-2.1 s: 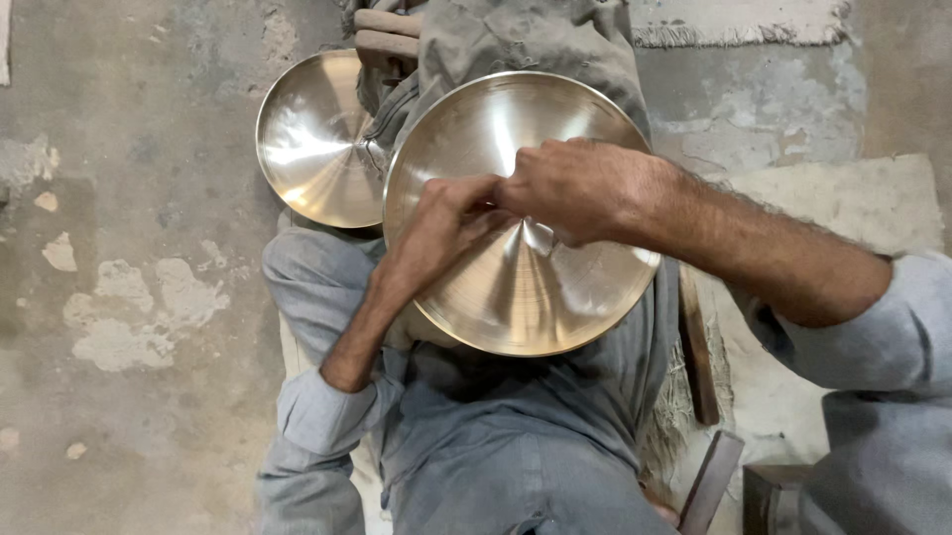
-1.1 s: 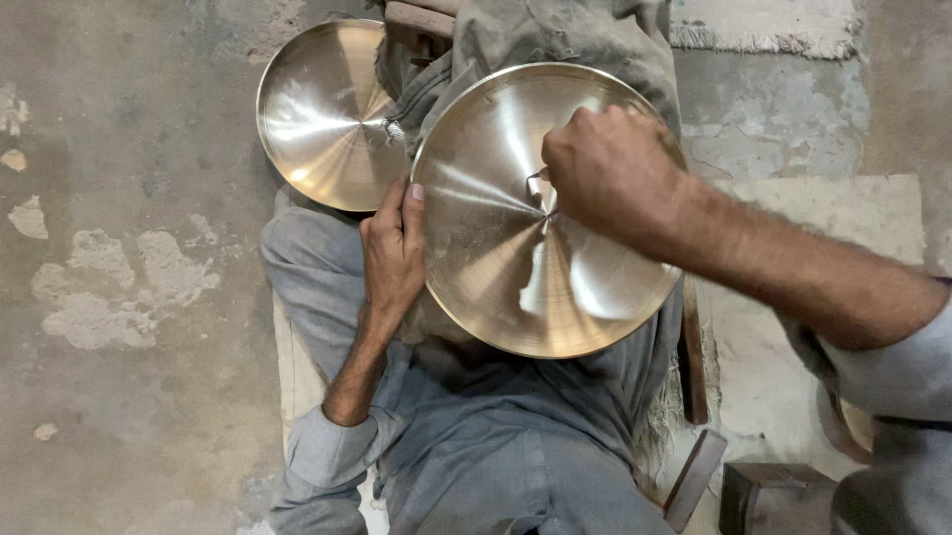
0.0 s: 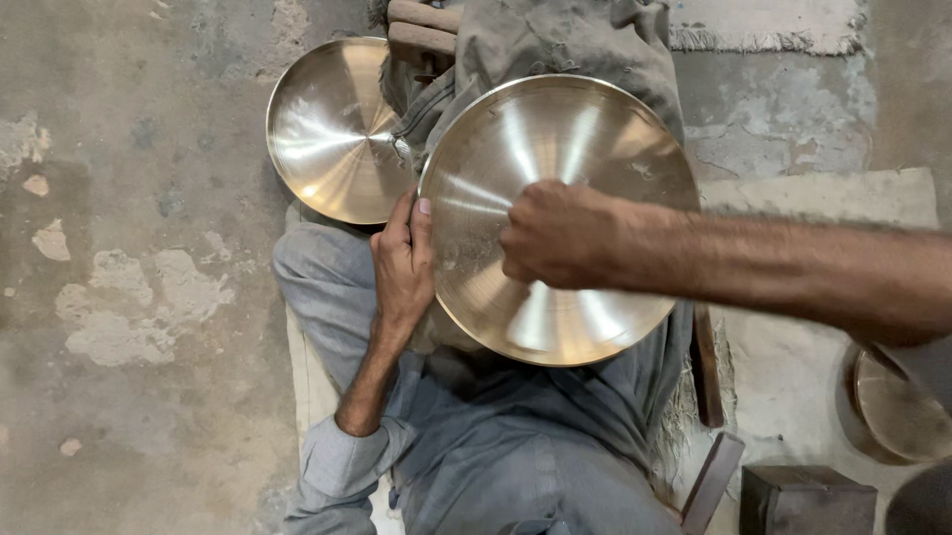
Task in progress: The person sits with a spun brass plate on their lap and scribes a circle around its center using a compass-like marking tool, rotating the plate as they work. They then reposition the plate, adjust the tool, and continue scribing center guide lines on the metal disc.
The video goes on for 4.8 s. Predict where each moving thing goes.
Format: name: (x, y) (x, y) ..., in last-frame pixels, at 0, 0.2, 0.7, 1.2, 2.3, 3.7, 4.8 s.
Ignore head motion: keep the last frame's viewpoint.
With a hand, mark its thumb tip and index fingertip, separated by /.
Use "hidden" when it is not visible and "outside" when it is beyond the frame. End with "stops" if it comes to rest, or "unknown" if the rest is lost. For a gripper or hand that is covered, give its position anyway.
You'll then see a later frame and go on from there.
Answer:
large round brass plate: (559, 220) (558, 219) (548, 219) (546, 219) (538, 223) (542, 221) (608, 51)
left hand: (421, 204)/(426, 184) (421, 202)/(423, 182) (412, 201)/(415, 181) (415, 194)/(411, 172) (542, 233)/(551, 218) (524, 242)/(527, 222) (469, 64)/(458, 49)
right hand: (537, 241)/(576, 236) (524, 178)/(555, 189) (555, 201)/(546, 192) (581, 210)/(607, 211) (580, 253)/(573, 218) (557, 254)/(565, 250) outside/(940, 95)

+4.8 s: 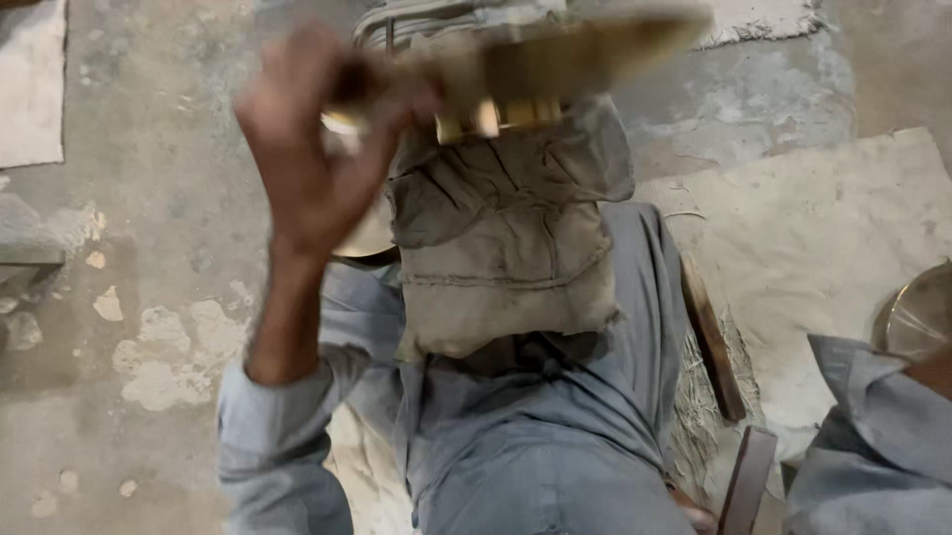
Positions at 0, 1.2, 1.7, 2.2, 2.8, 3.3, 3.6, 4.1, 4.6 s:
large round brass plate: (521, 67) (531, 24) (519, 22) (552, 184) (519, 237) stops
dark metal compass scribing tool: hidden outside outside outside (667, 175) (558, 180) (531, 169) stops
left hand: (406, 97)/(395, 87) (716, 1)/(679, 4) outside (567, 285)/(555, 270) (484, 362)/(494, 348) (501, 221)/(511, 191) (524, 200)/(529, 179) (518, 201)/(530, 172) (517, 200)/(529, 171)
right hand: (914, 45)/(866, 52) outside outside/(947, 109) outside (713, 186)/(681, 147) (568, 183)/(551, 174) (528, 168)/(530, 168) (528, 164)/(521, 162) (529, 166)/(522, 160)

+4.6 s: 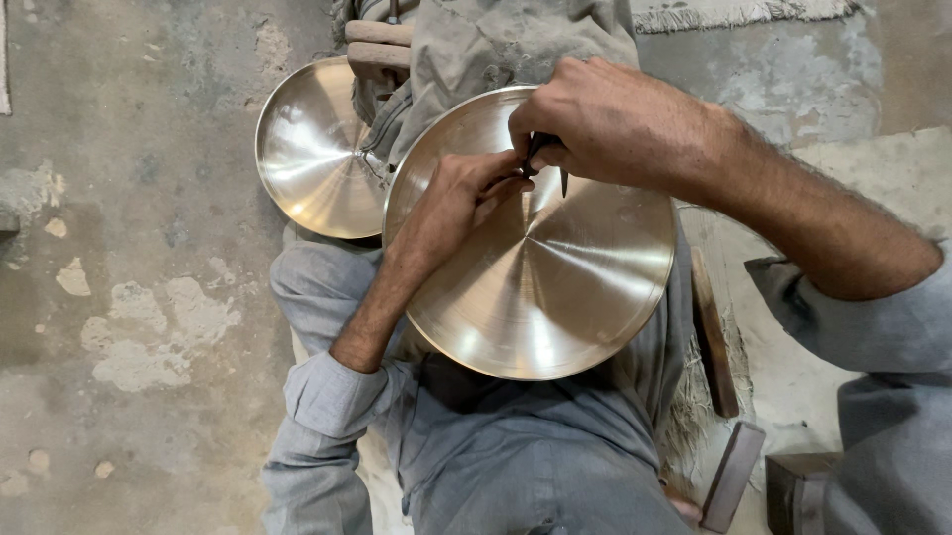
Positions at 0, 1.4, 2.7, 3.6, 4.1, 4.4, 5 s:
dark metal compass scribing tool: (543, 152) (531, 160) hidden (550, 199) (546, 182) (528, 176) hidden
left hand: (524, 188)/(540, 157) (521, 182)/(532, 154) (496, 154)/(493, 187) (524, 204)/(542, 190) (529, 194)/(539, 176) (520, 192)/(533, 175) (518, 197)/(517, 192)
right hand: (542, 154)/(534, 146) (528, 161)/(511, 114) (449, 146)/(469, 114) (564, 221)/(552, 219) (565, 166)/(525, 148) (527, 142)/(504, 126) (503, 156)/(499, 144)

